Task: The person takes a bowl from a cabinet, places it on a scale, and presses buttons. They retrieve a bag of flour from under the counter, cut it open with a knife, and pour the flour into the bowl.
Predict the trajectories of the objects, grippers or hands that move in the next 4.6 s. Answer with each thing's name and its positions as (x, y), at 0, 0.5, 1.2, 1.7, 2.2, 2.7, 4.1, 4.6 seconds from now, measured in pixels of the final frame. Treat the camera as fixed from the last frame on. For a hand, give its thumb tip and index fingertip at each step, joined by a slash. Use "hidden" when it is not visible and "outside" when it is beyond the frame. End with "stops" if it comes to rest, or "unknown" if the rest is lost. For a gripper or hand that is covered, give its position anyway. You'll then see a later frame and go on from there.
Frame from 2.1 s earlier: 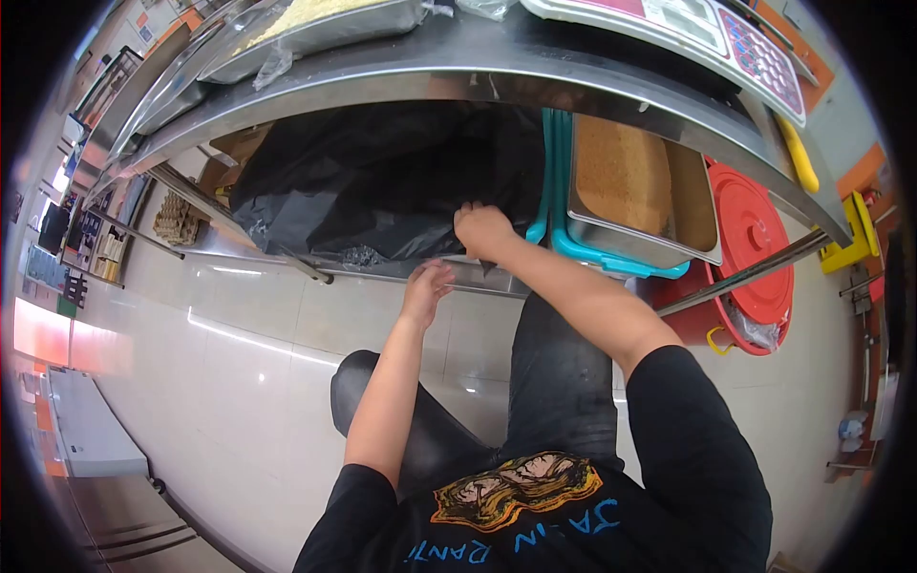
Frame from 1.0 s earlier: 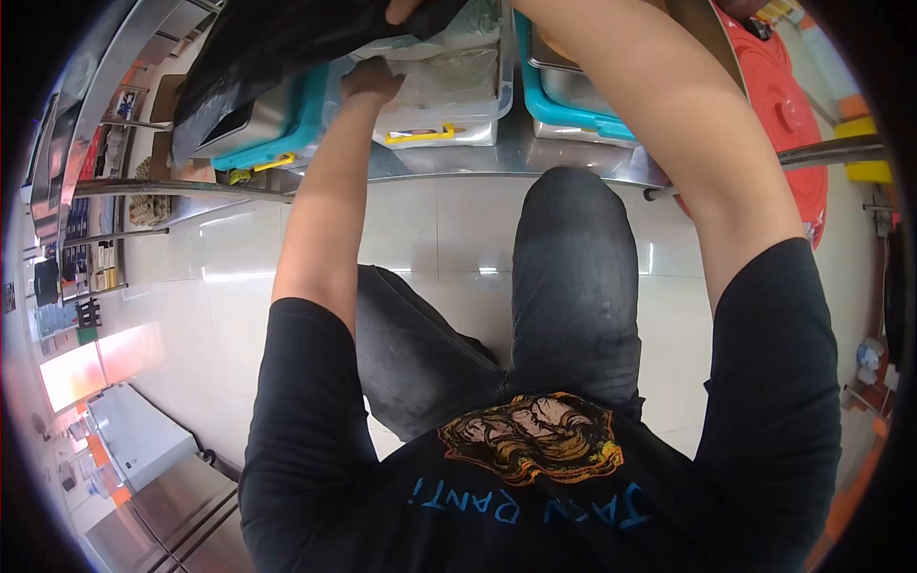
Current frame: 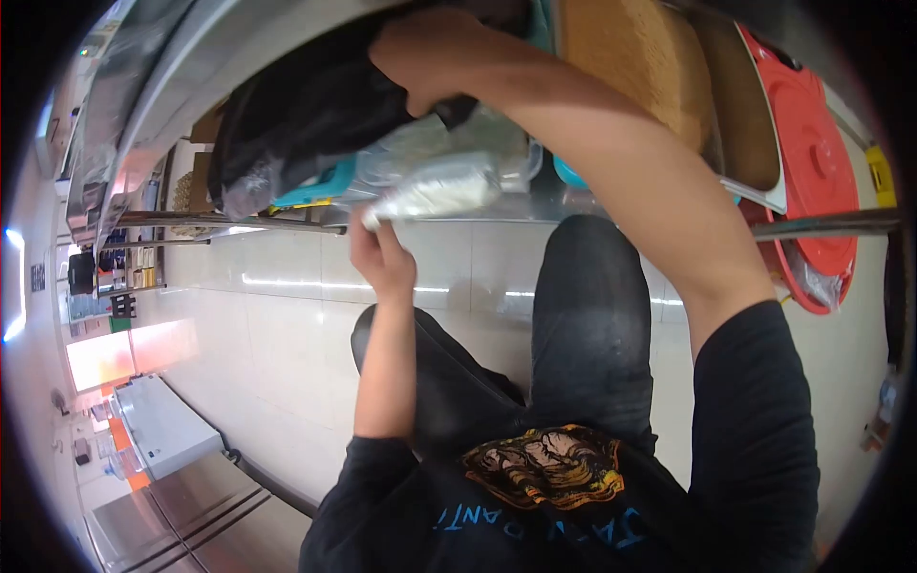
black plastic sheet: (322, 100) (352, 135) (326, 156) (326, 156) (326, 156) (326, 156) (307, 102) (207, 178)
clear bag of white flour: (437, 191) (429, 313) (490, 293) (477, 373) hidden hidden hidden hidden
steel pan of brown powder: (666, 93) (666, 93) (666, 93) (666, 93) (666, 93) (666, 93) (623, 108) (443, 107)
teal storage box lid: (536, 32) (540, 101) (533, 148) stops
left hand: (381, 214)/(386, 209) (383, 319)/(388, 308) (478, 242)/(475, 259) (432, 312)/(439, 335) (221, 339)/(284, 295) (416, 234)/(419, 231) (257, 18)/(242, 1) (237, 55)/(230, 34)
right hand: (430, 103)/(419, 78) (447, 157)/(448, 156) (647, 240)/(646, 239) (498, 422)/(494, 345) unknown

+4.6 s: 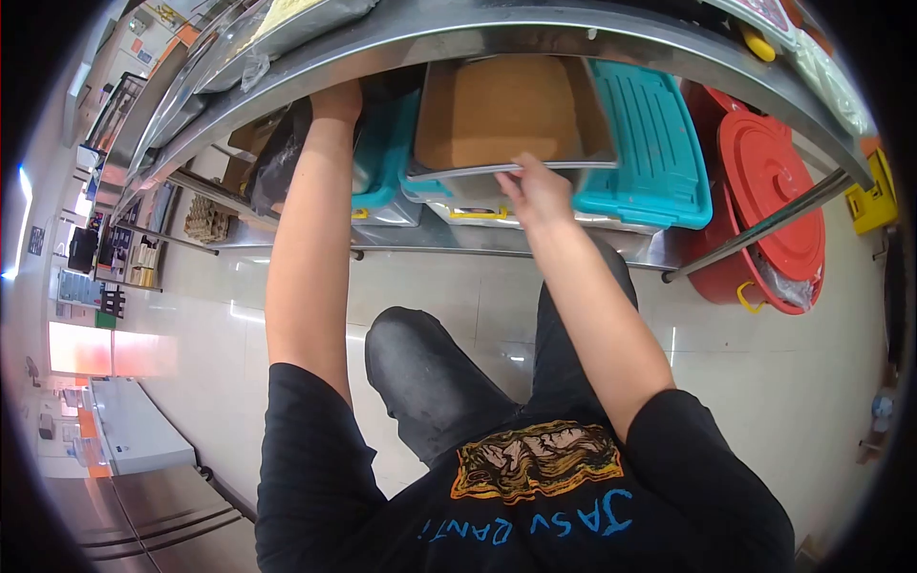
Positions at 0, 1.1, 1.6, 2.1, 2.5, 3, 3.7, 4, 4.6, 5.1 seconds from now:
black plastic sheet: (287, 150) (335, 142) (359, 129) (402, 117) (425, 128) (431, 136) (421, 133) (425, 128) (428, 144) (428, 147)
steel pan of brown powder: (512, 122) (477, 184) stops
left hand: (353, 55)/(349, 38) (403, 156)/(376, 141) (252, 206)/(289, 211) (267, 188)/(273, 191) (264, 180)/(271, 184) (260, 183)/(234, 188) (231, 165)/(227, 166) (248, 158)/(235, 156) (366, 206)/(356, 185) (446, 182)/(434, 153)
right hand: (516, 154)/(518, 159) (385, 46)/(404, 26) (415, 20)/(435, 5) (509, 15)/(525, 4) (597, 66)/(611, 66) (603, 101)/(613, 107) (602, 111)/(610, 112) (591, 74)/(598, 80) (599, 101)/(616, 81) (593, 108)/(622, 96)

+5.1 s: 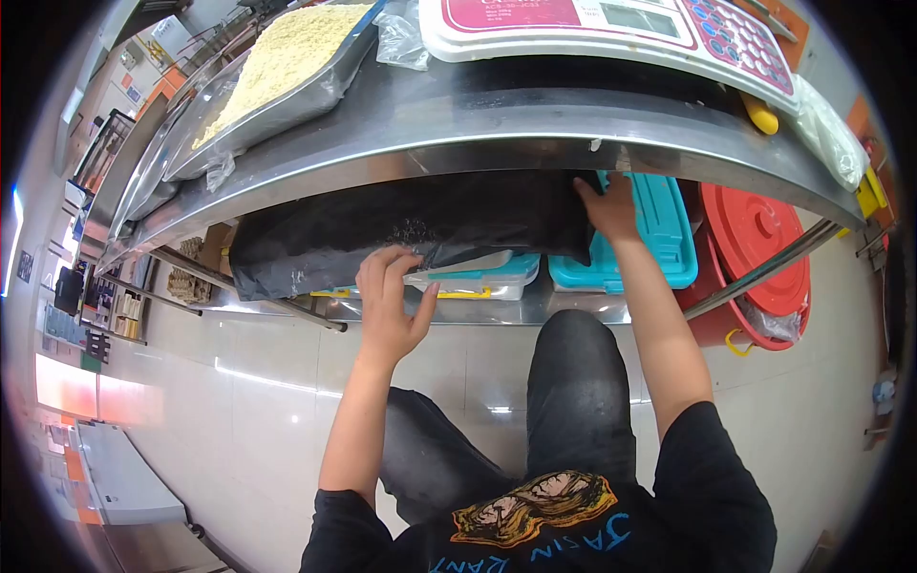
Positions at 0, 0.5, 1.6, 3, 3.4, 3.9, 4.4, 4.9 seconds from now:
black plastic sheet: (408, 229) (416, 226) (271, 284) hidden hidden hidden hidden hidden
clear bag of white flour: (830, 133) (830, 133) (830, 133) (855, 138) hidden hidden hidden hidden
left hand: (430, 285)/(417, 258) (389, 301)/(371, 281) (418, 442)/(393, 413) unknown
right hand: (578, 182)/(606, 165) (581, 182)/(596, 179) (616, 350)/(626, 342) unknown

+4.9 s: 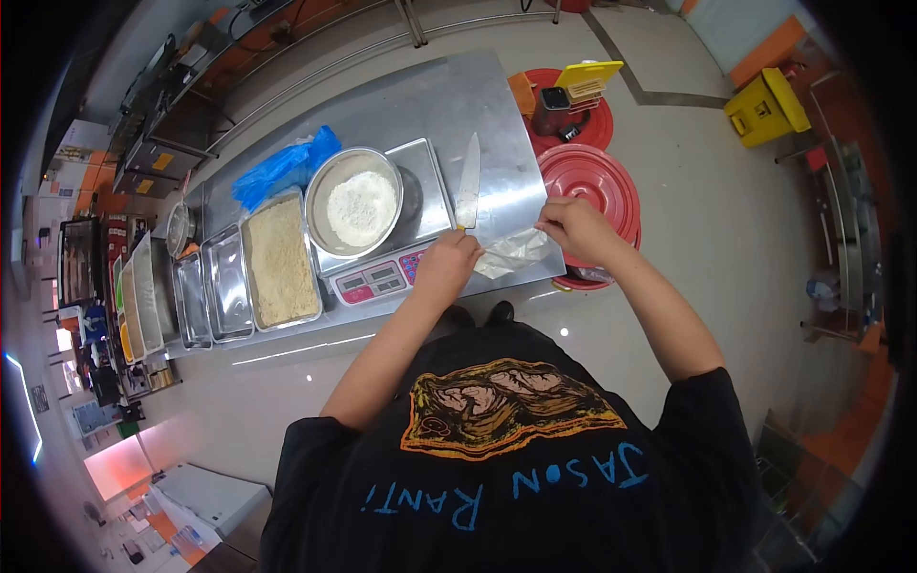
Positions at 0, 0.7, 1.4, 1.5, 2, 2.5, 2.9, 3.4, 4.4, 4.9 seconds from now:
clear bag of white flour: (512, 254) (502, 253) (518, 225) (517, 225) (538, 258) (547, 244) (547, 244) (510, 250) (521, 247) (528, 260)
left hand: (479, 256)/(472, 251) (477, 272)/(475, 269) (533, 255)/(535, 255) (539, 261)/(538, 257) (535, 241)/(535, 235) (526, 246)/(520, 241) (514, 234)/(510, 232) (504, 216)/(501, 216) (512, 225)/(507, 225) (510, 272)/(505, 268)
right hand: (542, 226)/(548, 224) (539, 241)/(546, 240) (532, 272)/(536, 253) (538, 272)/(541, 257) (580, 253)/(584, 255) (566, 252)/(565, 243) (557, 220)/(558, 223) (546, 218)/(554, 221) (557, 219)/(563, 216) (550, 195)/(550, 202)

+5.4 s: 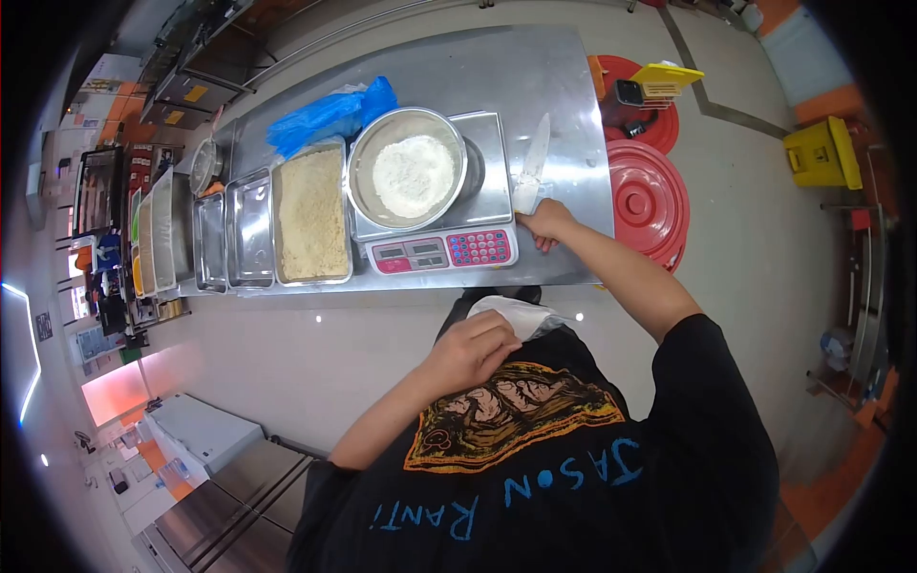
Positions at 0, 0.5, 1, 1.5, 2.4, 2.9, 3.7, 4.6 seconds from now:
clear bag of white flour: (519, 317) (539, 314) (602, 290) (591, 243) (574, 245) (596, 256) (590, 254) (586, 245)
large knife with yellow handle: (532, 172) (534, 173) (591, 217) (651, 269) (587, 268) (627, 122) (623, 123) (647, 318)
left hand: (514, 349)/(510, 344) (517, 332)/(517, 329) (573, 285)/(571, 283) (573, 223)/(568, 225) (571, 220)/(565, 220) (574, 239)/(573, 236) (564, 216)/(560, 214) (578, 203)/(573, 201)
right hand: (512, 217)/(539, 238) (526, 227)/(553, 229) (585, 233)/(601, 225) (601, 313)/(607, 312) (570, 326)/(574, 317) (620, 212)/(622, 192) (614, 214)/(621, 202) (643, 370)/(636, 398)

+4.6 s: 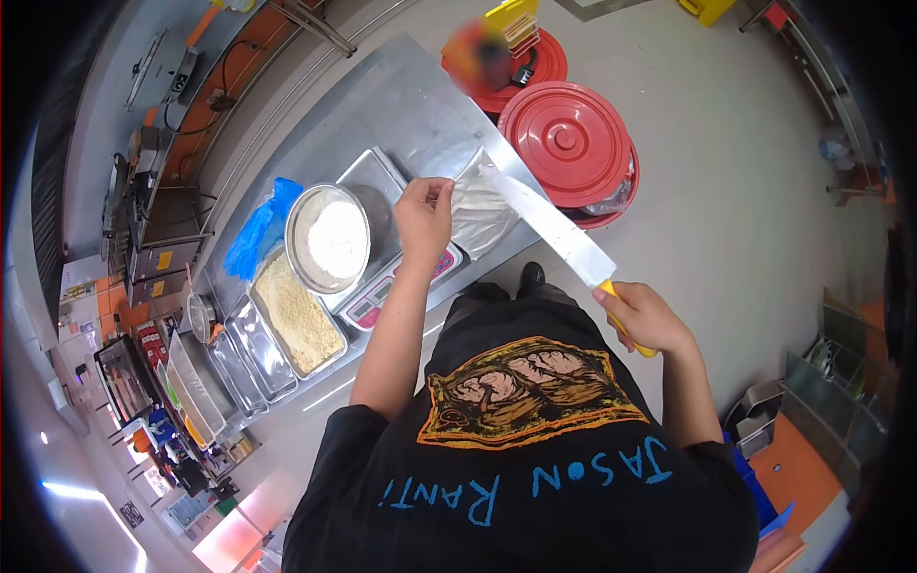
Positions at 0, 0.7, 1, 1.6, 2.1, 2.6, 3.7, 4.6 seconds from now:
clear bag of white flour: (481, 212) (481, 214) (482, 219) (478, 210) (479, 210) (351, 270) (316, 255) (310, 269)
large knife with yellow handle: (563, 241) (544, 252) (524, 214) (491, 144) (460, 158) stops
left hand: (449, 183)/(446, 183) (454, 190)/(453, 189) (458, 191)/(458, 191) (451, 206)/(451, 206) (437, 223)/(435, 222) (246, 224)/(252, 217) (282, 238)/(286, 223) (271, 244)/(276, 238)
right hand: (598, 291)/(614, 320) (581, 301)/(604, 328) (541, 250)/(564, 277) (533, 185)/(533, 168) (502, 233)/(512, 174) (403, 292)/(391, 224) (329, 270)/(333, 256) (329, 298)/(319, 269)

